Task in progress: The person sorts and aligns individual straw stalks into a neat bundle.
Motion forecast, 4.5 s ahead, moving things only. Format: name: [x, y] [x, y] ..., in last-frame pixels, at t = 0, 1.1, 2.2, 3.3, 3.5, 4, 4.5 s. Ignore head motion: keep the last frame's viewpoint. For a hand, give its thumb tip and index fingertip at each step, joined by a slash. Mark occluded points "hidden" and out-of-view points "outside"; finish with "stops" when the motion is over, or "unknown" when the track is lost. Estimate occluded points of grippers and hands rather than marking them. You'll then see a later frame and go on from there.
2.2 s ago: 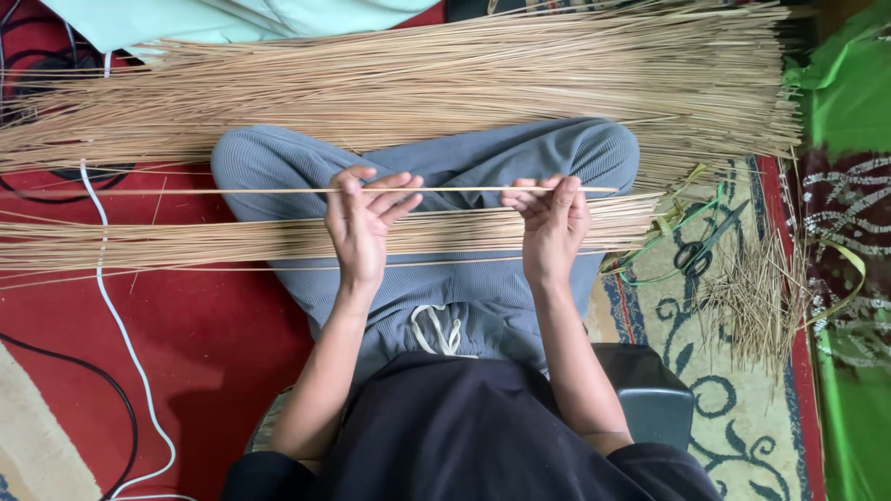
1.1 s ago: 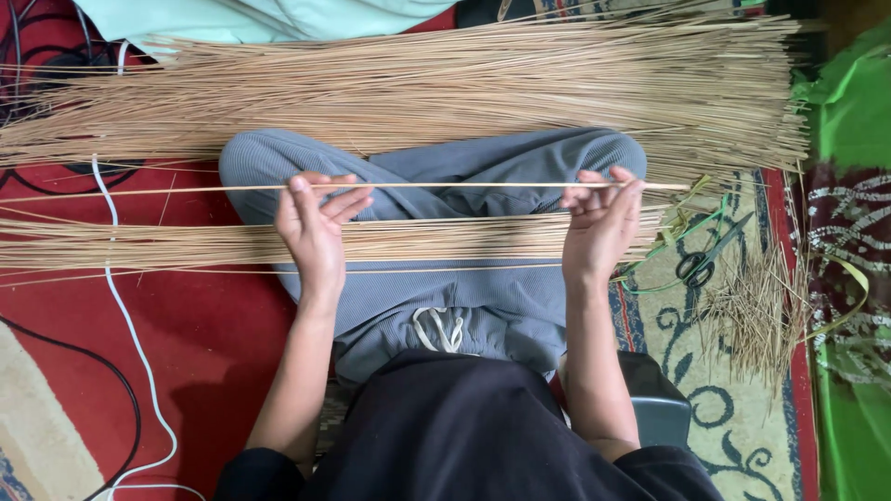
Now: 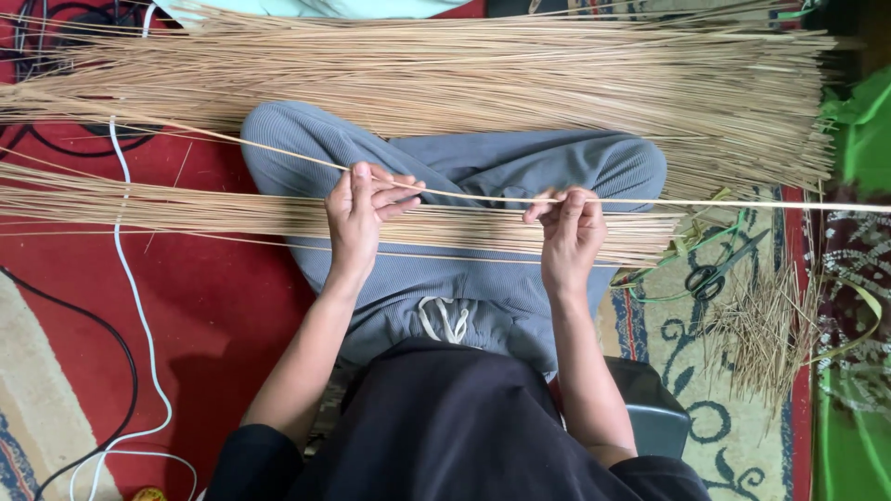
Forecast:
thin straw stalk: [508, 199] [379, 181] [414, 211] hidden hidden hidden hidden
left hand: [355, 166]/[386, 177] [203, 170]/[215, 162] [146, 182]/[144, 169] [237, 147]/[230, 148] [367, 93]/[365, 92] [423, 124]/[435, 115] [434, 115]/[436, 111]
right hand: [583, 196]/[563, 196] [666, 194]/[666, 185] [700, 224]/[703, 223] [648, 182]/[655, 183] [579, 128]/[587, 123] [505, 129]/[508, 129] [511, 124]/[518, 118]

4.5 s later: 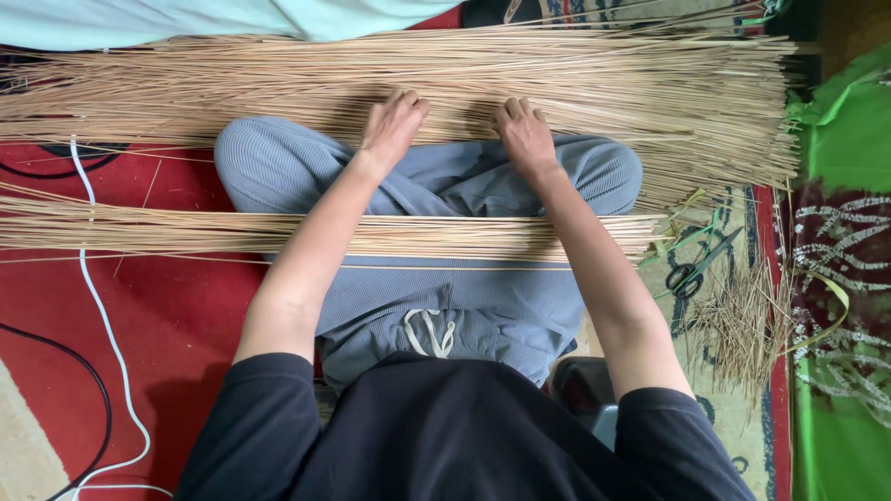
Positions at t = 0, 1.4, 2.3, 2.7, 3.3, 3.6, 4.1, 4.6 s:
thin straw stalk: hidden [304, 185] [331, 188] [334, 186] [334, 194] [350, 196] [368, 198] [392, 192]
left hand: [418, 118]/[421, 114] [353, 174]/[365, 165] [433, 193]/[424, 165] [432, 190]/[423, 160] [398, 187]/[408, 166] [396, 191]/[413, 170] [372, 185]/[396, 171] [410, 181]/[433, 185]
right hand: [495, 127]/[502, 121] [592, 183]/[592, 182] [569, 198]/[551, 175] [597, 197]/[553, 186] [561, 201]/[563, 171] [540, 198]/[551, 193] [558, 188]/[554, 184] [547, 195]/[517, 196]

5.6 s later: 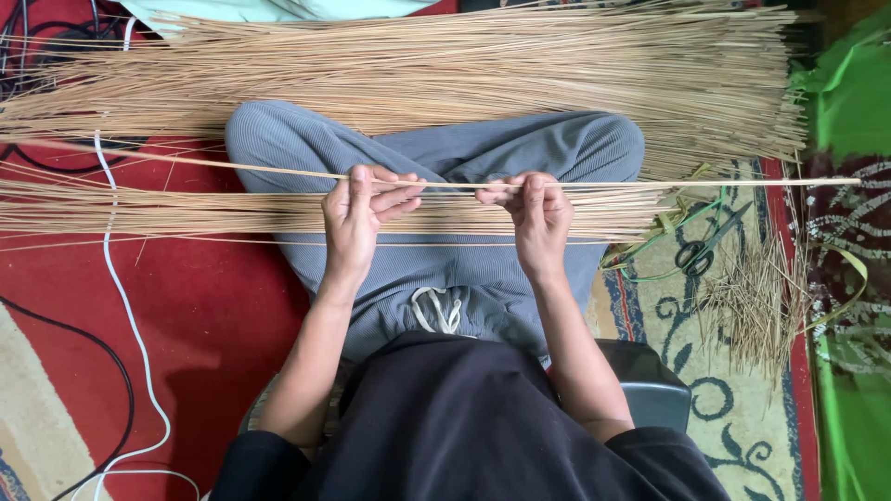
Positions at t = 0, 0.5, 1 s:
thin straw stalk: [459, 185] [442, 187] [434, 186]
right hand: [542, 179]/[518, 182] [522, 184]/[498, 185] [515, 187]/[495, 178]

